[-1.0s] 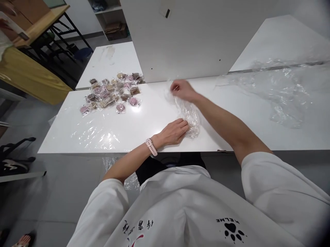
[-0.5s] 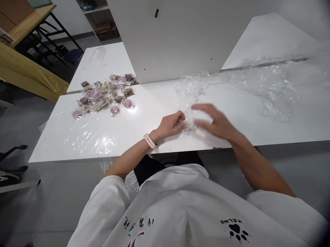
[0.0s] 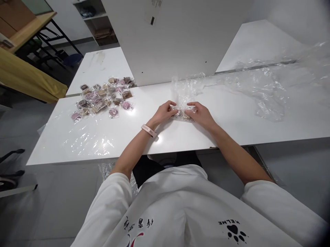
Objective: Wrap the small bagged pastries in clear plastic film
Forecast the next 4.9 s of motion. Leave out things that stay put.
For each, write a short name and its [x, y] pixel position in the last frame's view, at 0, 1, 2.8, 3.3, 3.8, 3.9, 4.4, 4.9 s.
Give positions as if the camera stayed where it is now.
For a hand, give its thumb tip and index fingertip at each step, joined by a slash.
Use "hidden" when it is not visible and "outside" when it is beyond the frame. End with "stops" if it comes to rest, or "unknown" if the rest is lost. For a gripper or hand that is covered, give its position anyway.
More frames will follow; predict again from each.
clear plastic film sheet: [186, 96] [185, 101] hidden [224, 64] stops
clear plastic film sheet: [266, 96] [266, 96] [266, 96] [263, 92] [239, 103] [201, 122] [183, 137] [192, 131]
left hand: [178, 111]/[178, 108] [181, 110]/[176, 111] [167, 100]/[170, 98] [168, 101]/[170, 98] [173, 104]/[174, 106] [165, 101]/[170, 108] [140, 111]/[152, 128] [167, 122]/[172, 122]

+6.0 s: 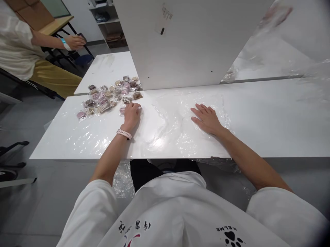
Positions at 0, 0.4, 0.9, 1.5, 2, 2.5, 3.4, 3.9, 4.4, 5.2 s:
clear plastic film sheet: [180, 125] [186, 126] [186, 126] [190, 128] [209, 127] [210, 125] [206, 123] [200, 117] [198, 122] [195, 110]
pair of pink bagged pastries: [129, 110] [126, 112] [147, 119] [195, 136] [195, 136] [194, 132] [193, 137] [195, 132] [194, 138] [190, 119]
left hand: [138, 109]/[140, 107] [130, 114]/[130, 109] [180, 122]/[187, 120] [150, 141]/[146, 142] [222, 145]/[216, 146] [187, 161]/[201, 147] [190, 133]/[195, 130] [191, 134]/[191, 136] [189, 143]/[197, 134] [184, 113]/[185, 112]
right hand: [193, 118]/[191, 109] [192, 117]/[190, 109] [192, 117]/[189, 108] [206, 109]/[203, 102] [231, 150]/[232, 143] [204, 159]/[199, 144] [207, 152]/[201, 149] [195, 126]/[193, 124] [196, 146]/[189, 136] [188, 124]/[189, 116]

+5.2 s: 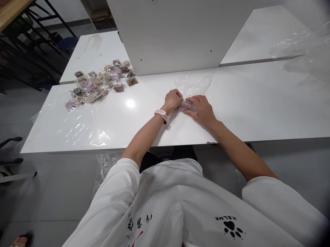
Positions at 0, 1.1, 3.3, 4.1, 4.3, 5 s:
clear plastic film sheet: [191, 95] [191, 104] [228, 56] stops
clear plastic film sheet: hidden hidden [309, 60] [192, 114] [163, 127] [170, 123]
left hand: [180, 100]/[181, 98] [190, 106]/[190, 97] [180, 86]/[182, 89] unknown
right hand: [184, 110]/[186, 102] [188, 96]/[188, 96] [284, 59]/[273, 60] [188, 120]/[190, 105] [209, 125]/[207, 124] [180, 100]/[178, 93]

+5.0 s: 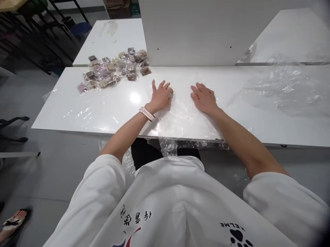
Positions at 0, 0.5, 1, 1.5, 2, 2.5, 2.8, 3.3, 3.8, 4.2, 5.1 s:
clear plastic film sheet: [183, 113] [180, 102] [184, 98] [184, 98] [184, 98] [184, 98] [189, 101] [185, 98] [184, 95] [183, 96] [185, 94]
pair of brown bagged pastries: hidden hidden hidden [129, 75] [194, 111] [182, 113] [182, 113] [182, 113] [182, 113] [180, 110] [179, 106]
left hand: [171, 97]/[175, 89] [154, 76]/[149, 66] [147, 82]/[142, 75] [137, 81]/[134, 79] [205, 117]/[200, 105] [164, 139]/[171, 125] [149, 134]/[154, 131] [147, 111]/[145, 112] [153, 113]/[155, 103] [172, 113]/[176, 109] [168, 101]/[170, 98]
right hand: [192, 93]/[190, 86] [205, 84]/[206, 78] [204, 82]/[205, 77] [206, 84]/[208, 78] [206, 85]/[208, 79] [204, 115]/[200, 102] [222, 145]/[213, 136] [232, 109]/[230, 108] [216, 105]/[214, 96] [190, 115]/[183, 109] [186, 100]/[189, 102]

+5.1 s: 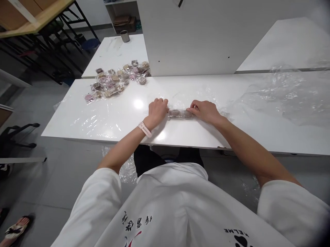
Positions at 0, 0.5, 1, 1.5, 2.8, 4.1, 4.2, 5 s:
clear plastic film sheet: [186, 102] [190, 103] [167, 107] [181, 100] [184, 98] [238, 67] [244, 65] [244, 65]
pair of brown bagged pastries: [180, 114] [184, 114] [176, 117] [181, 116] [184, 99] hidden hidden hidden
clear plastic film sheet: hidden hidden hidden hidden hidden [265, 88] [265, 88] [203, 115]
left hand: [169, 109]/[171, 106] [188, 129]/[188, 113] [170, 138]/[168, 127] [181, 123]/[186, 109] [181, 94]/[178, 99] [172, 89]/[174, 87] [171, 89]/[175, 87] [180, 100]/[178, 103]
right hand: [186, 107]/[190, 110] [210, 125]/[210, 115] [180, 121]/[171, 118] [183, 125]/[176, 124] [188, 96]/[188, 102] [230, 59]/[236, 59] [239, 81]/[248, 76] [294, 121]/[279, 115]

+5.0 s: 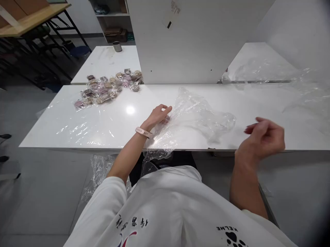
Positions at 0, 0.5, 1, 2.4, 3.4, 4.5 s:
clear plastic film sheet: [193, 120] [190, 123] [177, 114] [184, 124] [182, 119] [182, 119]
pale pink bagged pastries: hidden hidden hidden hidden [101, 94] [191, 125]
left hand: [173, 107]/[170, 109] [175, 106]/[183, 107] [138, 81]/[132, 74] [173, 122]/[175, 109] [116, 88]/[110, 89] [194, 126]/[192, 121]
right hand: [264, 123]/[253, 119] [237, 106]/[222, 108] [219, 104]/[224, 90] [185, 106]/[184, 105] [187, 109]/[185, 103] [188, 108]/[186, 103]

